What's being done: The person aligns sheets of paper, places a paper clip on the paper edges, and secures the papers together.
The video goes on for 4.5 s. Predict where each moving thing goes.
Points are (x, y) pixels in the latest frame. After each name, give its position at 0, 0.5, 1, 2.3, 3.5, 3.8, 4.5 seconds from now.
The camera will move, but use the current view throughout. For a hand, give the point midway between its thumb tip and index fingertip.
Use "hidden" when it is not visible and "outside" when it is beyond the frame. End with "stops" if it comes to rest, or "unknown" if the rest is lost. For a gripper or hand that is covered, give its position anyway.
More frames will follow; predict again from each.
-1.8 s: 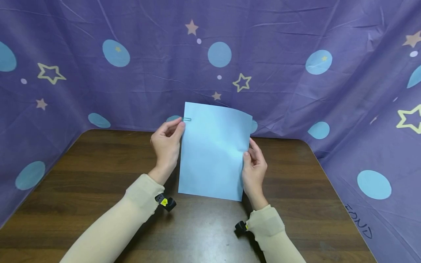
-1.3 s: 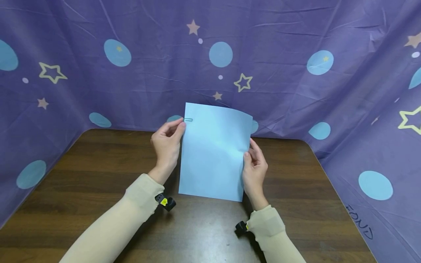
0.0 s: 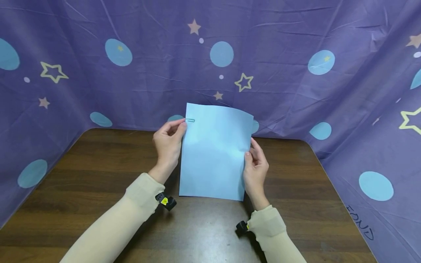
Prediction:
left hand: (180, 121) (180, 120) (180, 120) (183, 122) (182, 138) (182, 141) (182, 145)

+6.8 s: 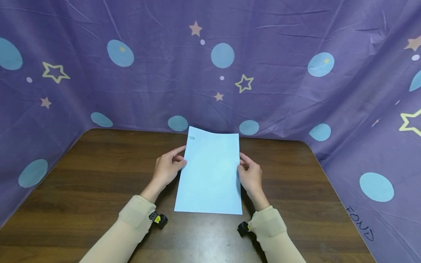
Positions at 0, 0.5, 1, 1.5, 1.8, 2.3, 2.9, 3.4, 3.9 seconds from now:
light blue paper sheets: (211, 170) (211, 173) (210, 175) (210, 176) (210, 177) stops
green paper clip: (191, 138) (191, 141) (191, 145) (190, 147) (190, 148) (189, 149) stops
left hand: (181, 153) (181, 156) (180, 158) (180, 160) (180, 161) stops

